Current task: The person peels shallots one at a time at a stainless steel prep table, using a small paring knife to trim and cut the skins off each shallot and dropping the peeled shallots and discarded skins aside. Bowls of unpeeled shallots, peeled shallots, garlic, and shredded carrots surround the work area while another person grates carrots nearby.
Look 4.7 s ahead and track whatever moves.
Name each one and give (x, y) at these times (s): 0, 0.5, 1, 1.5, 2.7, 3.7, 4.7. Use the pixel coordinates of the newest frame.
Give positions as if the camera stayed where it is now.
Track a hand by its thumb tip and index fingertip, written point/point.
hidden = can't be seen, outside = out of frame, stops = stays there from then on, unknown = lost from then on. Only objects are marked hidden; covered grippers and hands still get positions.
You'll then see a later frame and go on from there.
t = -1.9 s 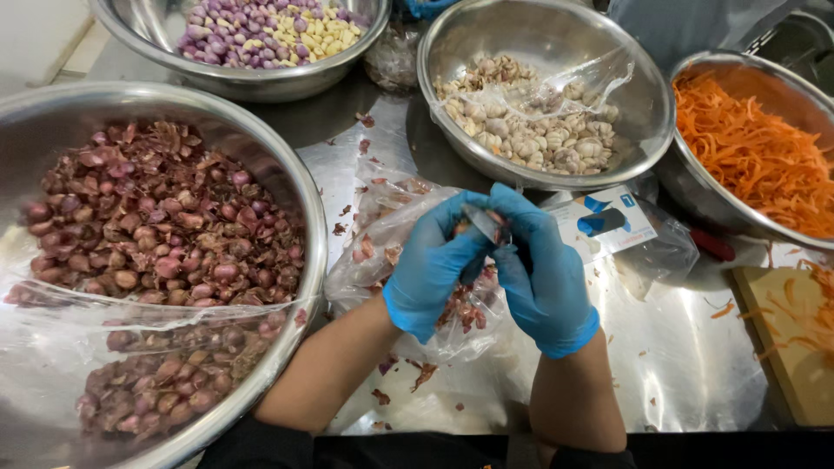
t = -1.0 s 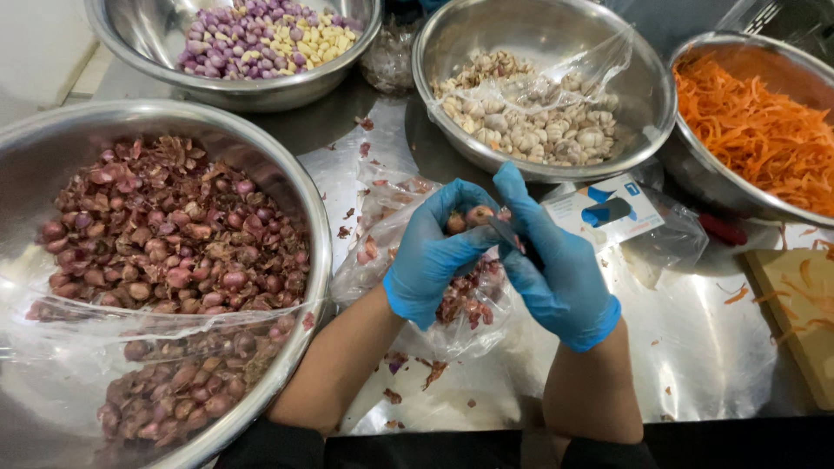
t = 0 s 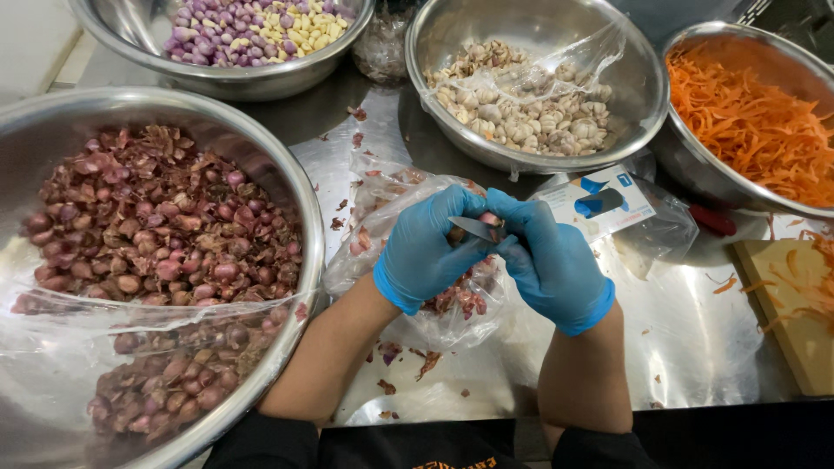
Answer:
small paring knife: (485, 232) (488, 221) (515, 202) (525, 212) (493, 212) (510, 187) (485, 196)
small purple shallot: (490, 221) (491, 229) (488, 196) (485, 204) (477, 199) (478, 190) (478, 199)
reddish-brown shallot: (456, 234) (462, 236) (448, 214) (457, 215) (450, 214) hidden hidden
left hand: (490, 241)/(488, 219) (501, 245)/(487, 228) (489, 202)/(482, 189) (485, 202)/(495, 205) (487, 219)/(479, 191) (477, 193)/(495, 183) (482, 205)/(484, 191)
right hand: (504, 240)/(500, 200) (505, 231)/(502, 204) (527, 210)/(512, 212) (538, 216)/(512, 211) (500, 230)/(492, 175) (519, 211)/(512, 165) (500, 223)/(498, 175)

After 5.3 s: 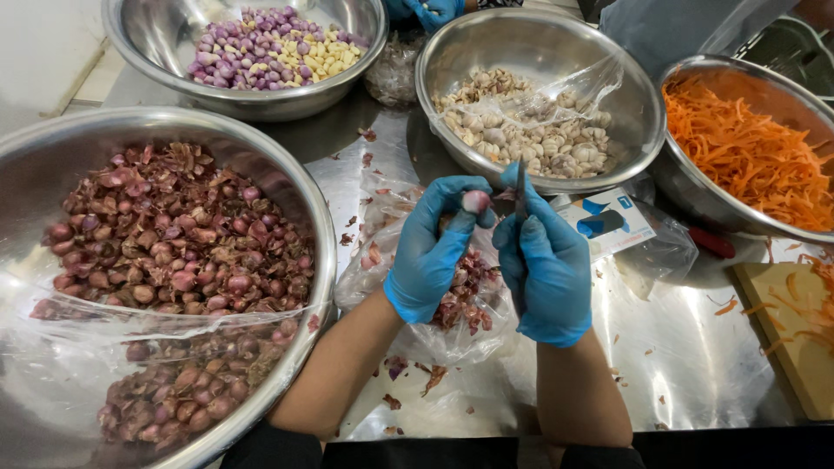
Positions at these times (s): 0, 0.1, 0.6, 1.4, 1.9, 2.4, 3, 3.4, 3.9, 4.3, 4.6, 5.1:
small paring knife: (521, 206) (516, 208) (488, 220) (474, 217) (506, 219) (483, 221) (497, 204) (473, 220) (485, 209) (486, 208) (476, 216) (485, 218)
left hand: (475, 205)/(483, 188) (474, 203)/(480, 182) (473, 213)/(475, 198) (467, 214)/(466, 202) (467, 207)/(481, 191) (469, 211)/(474, 205) (478, 218)/(479, 196) (471, 209)/(477, 192) (480, 215)/(479, 195) (470, 212)/(475, 176) (474, 222)/(479, 192) (480, 218)/(477, 192)
right hand: (527, 219)/(518, 181) (513, 231)/(525, 170) (498, 241)/(498, 191) (485, 237)/(491, 188) (510, 236)/(524, 171) (489, 238)/(492, 185) (506, 221)/(494, 189) (500, 242)/(506, 184) (501, 236)/(500, 188) (497, 232)/(495, 186) (492, 236)/(494, 187) (501, 235)/(493, 199)

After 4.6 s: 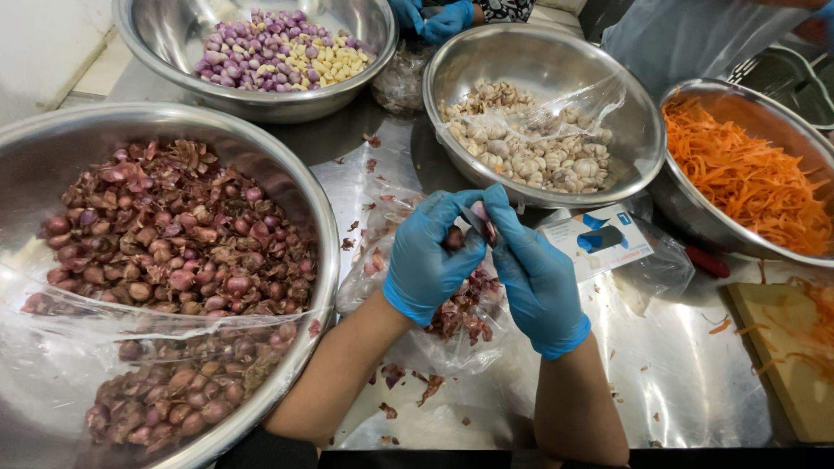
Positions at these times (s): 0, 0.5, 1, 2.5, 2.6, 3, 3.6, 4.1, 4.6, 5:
small paring knife: (480, 227) (487, 229) (478, 230) (487, 205) (488, 206) (494, 203) (517, 211) (501, 238) (493, 236) (520, 232)
small purple shallot: (478, 211) (474, 217) (478, 212) (478, 208) (479, 208) (484, 213) (481, 219) (487, 229) (489, 242) (483, 239)
left hand: (477, 233)/(484, 204) (483, 229)/(481, 203) (472, 237)/(481, 190) (484, 219)/(486, 199) (482, 221)/(485, 201) (455, 200)/(474, 206) (478, 218)/(496, 211) (488, 241)/(489, 228) (497, 257)/(495, 236) (489, 243)/(487, 243)
right hand: (494, 248)/(498, 198) (502, 246)/(495, 211) (499, 252)/(496, 206) (498, 236)/(499, 194) (499, 236)/(501, 193) (507, 233)/(509, 189) (520, 228)/(520, 184) (516, 258)/(510, 202) (513, 254)/(502, 212) (517, 259)/(533, 179)

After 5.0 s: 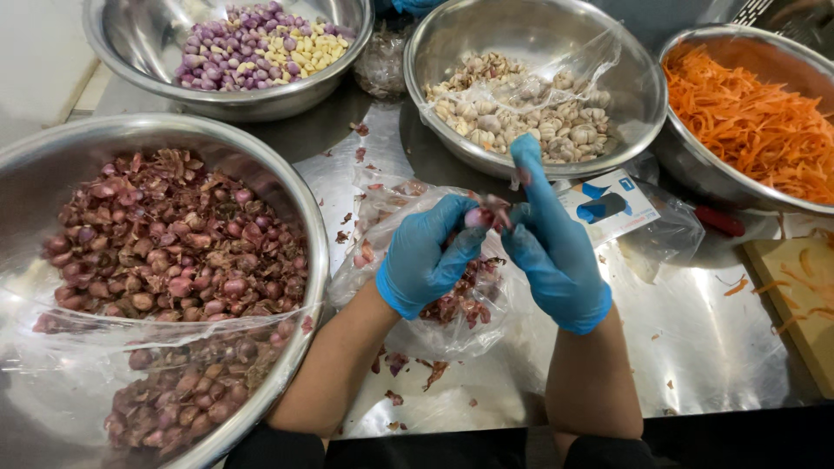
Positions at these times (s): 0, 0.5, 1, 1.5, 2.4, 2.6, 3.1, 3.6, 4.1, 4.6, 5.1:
small paring knife: (513, 208) (478, 214) (513, 208) (459, 219) (488, 222) (480, 220) (484, 190) (517, 207) (486, 233) (483, 234) (483, 215)
left hand: (482, 223)/(482, 223) (485, 221)/(484, 215) (478, 216)/(479, 206) (476, 223)/(479, 208) (487, 230)/(492, 221) (482, 236)/(497, 218) (474, 209)/(476, 204) (491, 240)/(492, 212) (492, 241)/(495, 213) (485, 229)/(484, 198) (489, 226)/(488, 207)
right hand: (512, 236)/(522, 152) (500, 228)/(483, 186) (520, 221)/(518, 150) (484, 232)/(484, 187) (503, 233)/(492, 203) (501, 231)/(489, 212) (501, 216)/(489, 210) (529, 212)/(514, 198) (513, 250)/(494, 204) (513, 246)/(502, 194) (509, 235)/(495, 191)

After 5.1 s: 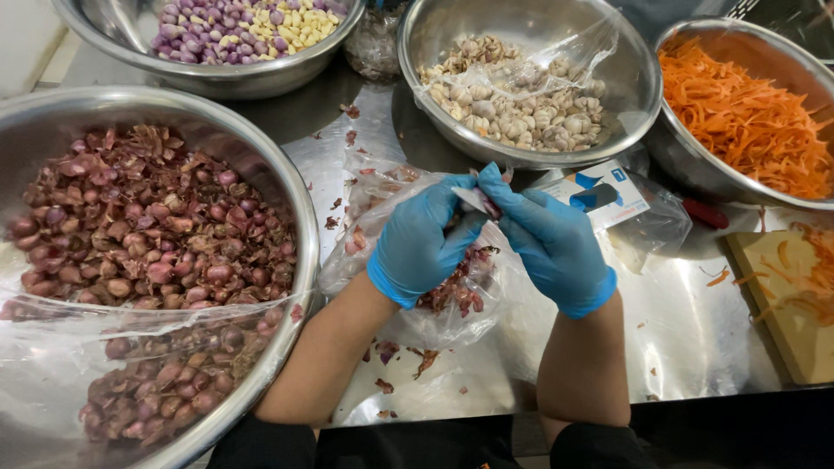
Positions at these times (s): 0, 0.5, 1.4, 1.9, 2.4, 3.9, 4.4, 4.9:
small paring knife: (477, 203) (507, 174) (519, 178) (463, 199) (473, 198) (483, 225) (461, 174) (482, 184)
small purple shallot: (470, 199) (458, 177) (464, 184) (446, 210) (472, 221) (453, 226) (438, 196) hidden
reddish-brown shallot: hidden hidden hidden (416, 231) (402, 228) (400, 209) (435, 194) (465, 181)
left hand: (483, 214)/(482, 195) (467, 189)/(466, 156) (466, 191)/(474, 171) (437, 228)/(439, 194) (433, 220)/(428, 223) (415, 202)/(425, 218) (480, 186)/(489, 191) (456, 178)/(473, 180)
right hand: (502, 224)/(489, 178) (506, 215)/(512, 152) (522, 194)/(519, 153) (434, 222)/(469, 194) (446, 240)/(481, 157) (434, 241)/(469, 153) (421, 196)/(417, 154) (390, 57)/outside

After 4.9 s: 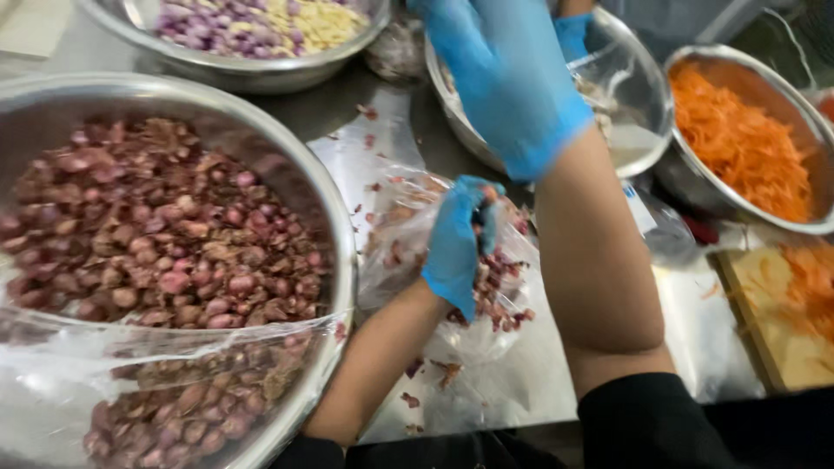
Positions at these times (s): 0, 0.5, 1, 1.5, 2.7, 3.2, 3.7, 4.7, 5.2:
small paring knife: (520, 205) (540, 217) (513, 229) (529, 230) (561, 241) (611, 227) (509, 227) (540, 227) (548, 208)
reddish-brown shallot: (489, 195) (512, 208) (515, 216) (510, 224) (514, 225) (497, 219) (512, 221) (523, 234) (524, 214)
left hand: (480, 192)/(497, 195) (497, 205)/(510, 190) (510, 231)/(520, 203) (520, 243)/(528, 217) (501, 219)/(522, 217) (483, 195)/(507, 213) (502, 223)/(513, 220) (522, 246)/(536, 224) (521, 238)/(516, 198)
right hand: (450, 74)/(449, 13) (553, 237)/(544, 183) (526, 243)/(535, 200) (533, 248)/(536, 213) (514, 245)/(526, 207) (609, 249)/(553, 215) (530, 237)/(529, 205) (553, 241)/(537, 219) (561, 223)/(535, 213)

